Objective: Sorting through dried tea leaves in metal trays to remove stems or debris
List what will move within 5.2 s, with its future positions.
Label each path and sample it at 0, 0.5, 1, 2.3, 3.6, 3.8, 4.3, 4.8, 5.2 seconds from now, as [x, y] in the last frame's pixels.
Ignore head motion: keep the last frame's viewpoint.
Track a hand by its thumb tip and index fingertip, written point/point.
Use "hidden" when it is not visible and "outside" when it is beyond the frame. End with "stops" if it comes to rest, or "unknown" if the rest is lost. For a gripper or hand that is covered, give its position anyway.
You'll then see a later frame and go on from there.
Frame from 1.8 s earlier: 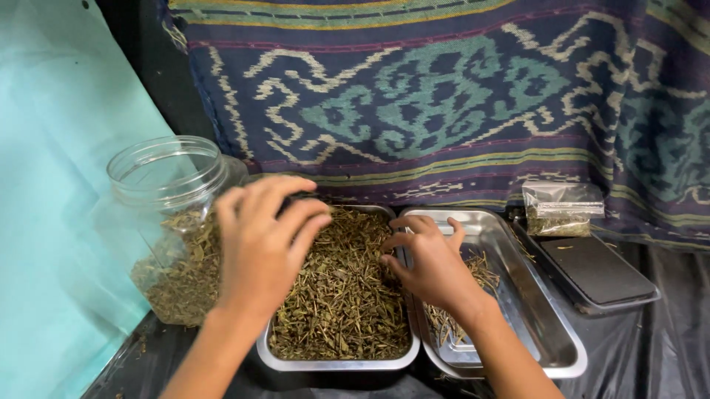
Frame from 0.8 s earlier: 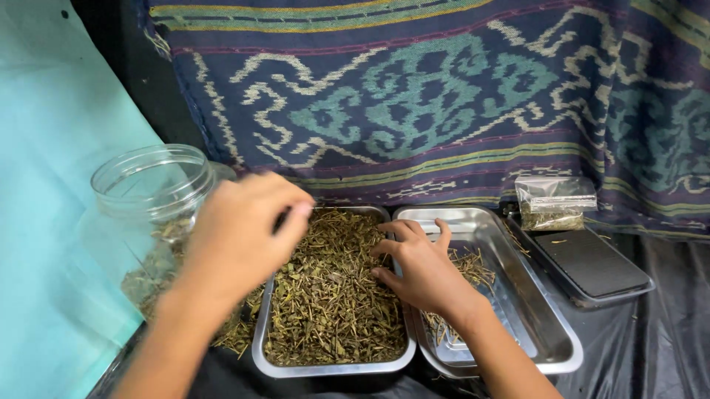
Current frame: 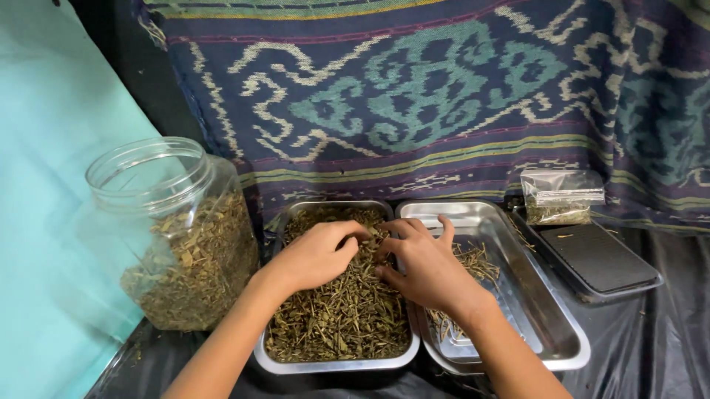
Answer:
thin pale tea stem: hidden hidden hidden hidden hidden hidden hidden [356, 262] [391, 233]
left hand: [354, 238]/[370, 236] [333, 261]/[330, 261] [343, 273]/[337, 271] [353, 261]/[355, 259] [334, 259]/[332, 259] [336, 260]/[334, 259] [342, 264]/[341, 256] [349, 265]/[346, 257] [342, 256]/[337, 255]
right hand: [381, 271]/[384, 263] [375, 272]/[359, 249] [371, 264]/[365, 262] [361, 274]/[355, 249] [374, 266]/[363, 247] [373, 269]/[366, 262] [371, 273]/[367, 267] [365, 269]/[366, 260] [404, 239]/[400, 240]

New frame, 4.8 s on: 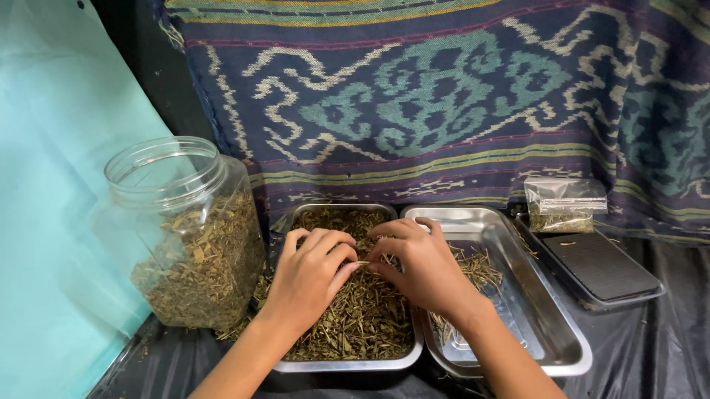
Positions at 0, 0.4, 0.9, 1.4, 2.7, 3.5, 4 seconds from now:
thin pale tea stem: [363, 263] [397, 235] hidden hidden hidden hidden hidden
left hand: [356, 265]/[352, 257] [349, 257]/[344, 256] [351, 258]/[351, 253] [363, 269]/[361, 260] [337, 255]/[337, 256] [360, 283]/[356, 275] [358, 274]/[353, 272]
right hand: [371, 269]/[372, 261] [410, 241]/[405, 242] [434, 233]/[432, 234] [371, 275]/[368, 264] [386, 277]/[384, 271] [384, 270]/[381, 270] [383, 269]/[386, 267]

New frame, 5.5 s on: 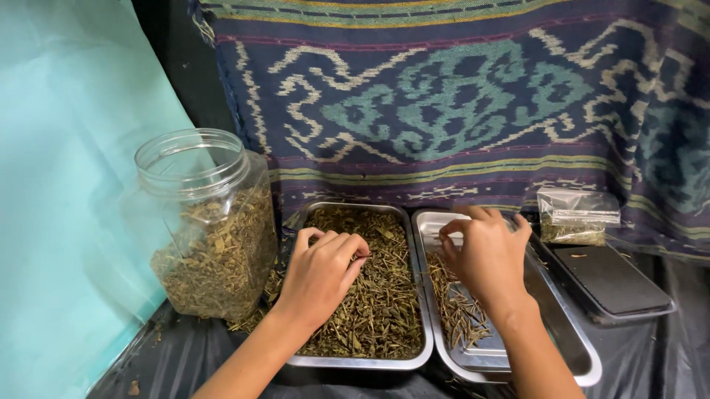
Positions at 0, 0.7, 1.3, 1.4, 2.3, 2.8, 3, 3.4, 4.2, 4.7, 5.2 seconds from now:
left hand: [359, 261]/[364, 257] [362, 256]/[362, 257] [359, 257]/[359, 258] [362, 258]/[360, 259] [366, 263]/[363, 265] [384, 273]/[380, 258] [380, 271]/[379, 262] [373, 265]/[372, 259] [375, 266]/[373, 263] [381, 267]/[375, 267] [389, 275]/[386, 243]
right hand: [448, 243]/[447, 241] [430, 248]/[429, 247] [412, 277]/[412, 275] [412, 276]/[413, 275] [399, 280]/[396, 275] [391, 271]/[393, 267] [389, 275]/[389, 269] [392, 293]/[390, 289] [393, 273]/[391, 270] [390, 260]/[389, 261] [386, 259]/[386, 263]

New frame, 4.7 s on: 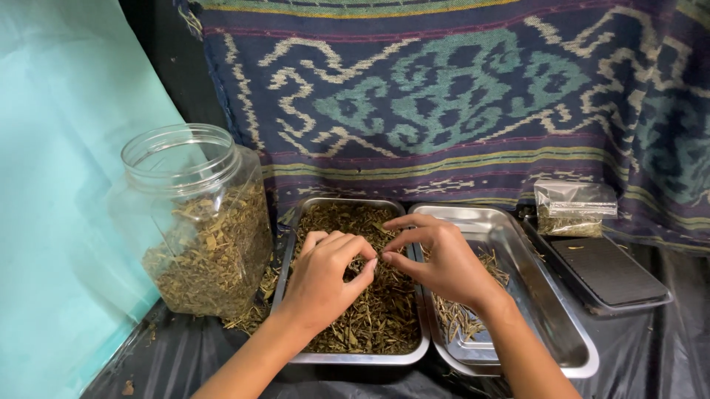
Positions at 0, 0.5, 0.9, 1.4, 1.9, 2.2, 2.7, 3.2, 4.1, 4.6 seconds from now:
small dried tea leaf piece: [379, 256] [375, 252] [376, 253] [286, 152] hidden hidden hidden hidden hidden hidden
left hand: [375, 263]/[370, 263] [384, 271]/[380, 237] [372, 261]/[374, 251] [276, 150]/[273, 154] [178, 136]/[171, 124] [337, 184]/[340, 178] [369, 247]/[373, 247] [380, 260]/[382, 240] [387, 262]/[382, 240] [376, 249]/[375, 247]
right hand: [384, 255]/[383, 256] [380, 254]/[381, 258] [380, 252]/[378, 250] [393, 259]/[389, 252] [379, 274]/[361, 259] [371, 284]/[367, 272] [380, 275]/[383, 265] [384, 246]/[383, 249] [385, 244]/[380, 244] [387, 246]/[380, 243]

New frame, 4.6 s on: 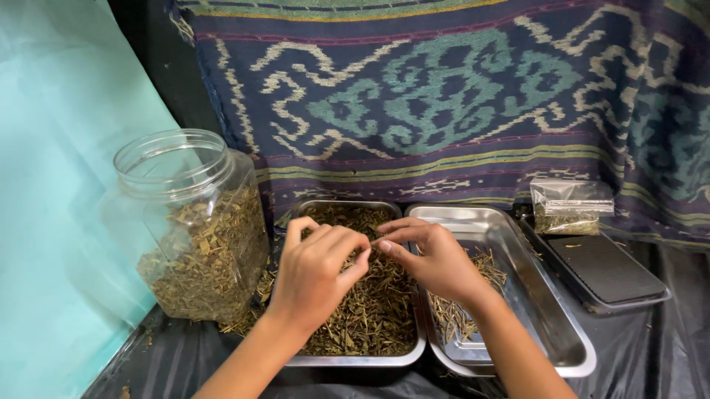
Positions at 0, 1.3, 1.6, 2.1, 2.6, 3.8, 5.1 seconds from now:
left hand: [369, 250]/[368, 248] [355, 304]/[346, 235] [356, 296]/[350, 233] [361, 246]/[365, 220] [341, 244]/[342, 242] [341, 240]/[339, 240] [368, 264]/[361, 247]
right hand: [381, 246]/[375, 244] [385, 260]/[383, 253] [385, 261]/[385, 257] [387, 263]/[385, 254] [389, 275]/[383, 268] [421, 234]/[424, 237] [373, 249]/[373, 248]

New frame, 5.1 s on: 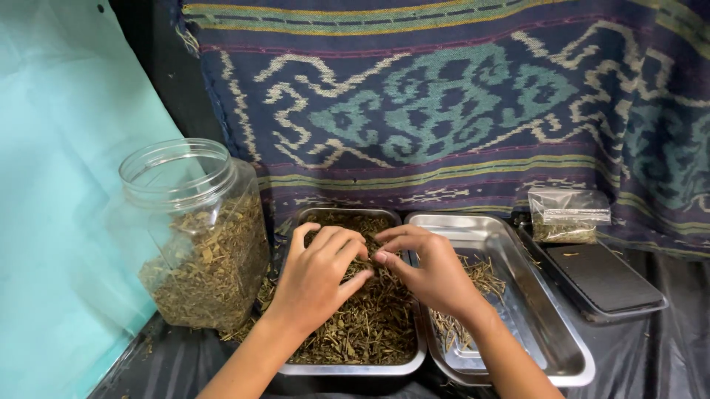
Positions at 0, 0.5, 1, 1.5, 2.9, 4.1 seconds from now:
small dried tea leaf piece: [372, 252] [372, 252] [363, 249] [253, 145] hidden hidden
left hand: [369, 271]/[363, 255] [368, 267]/[366, 258] [355, 246]/[356, 246] [239, 149]/[240, 148] [342, 282]/[352, 272] [348, 280]/[343, 282]
right hand: [374, 257]/[374, 256] [377, 253]/[375, 258] [376, 264]/[372, 259] [372, 270]/[370, 264] [374, 291]/[372, 264] [371, 290]/[375, 279]

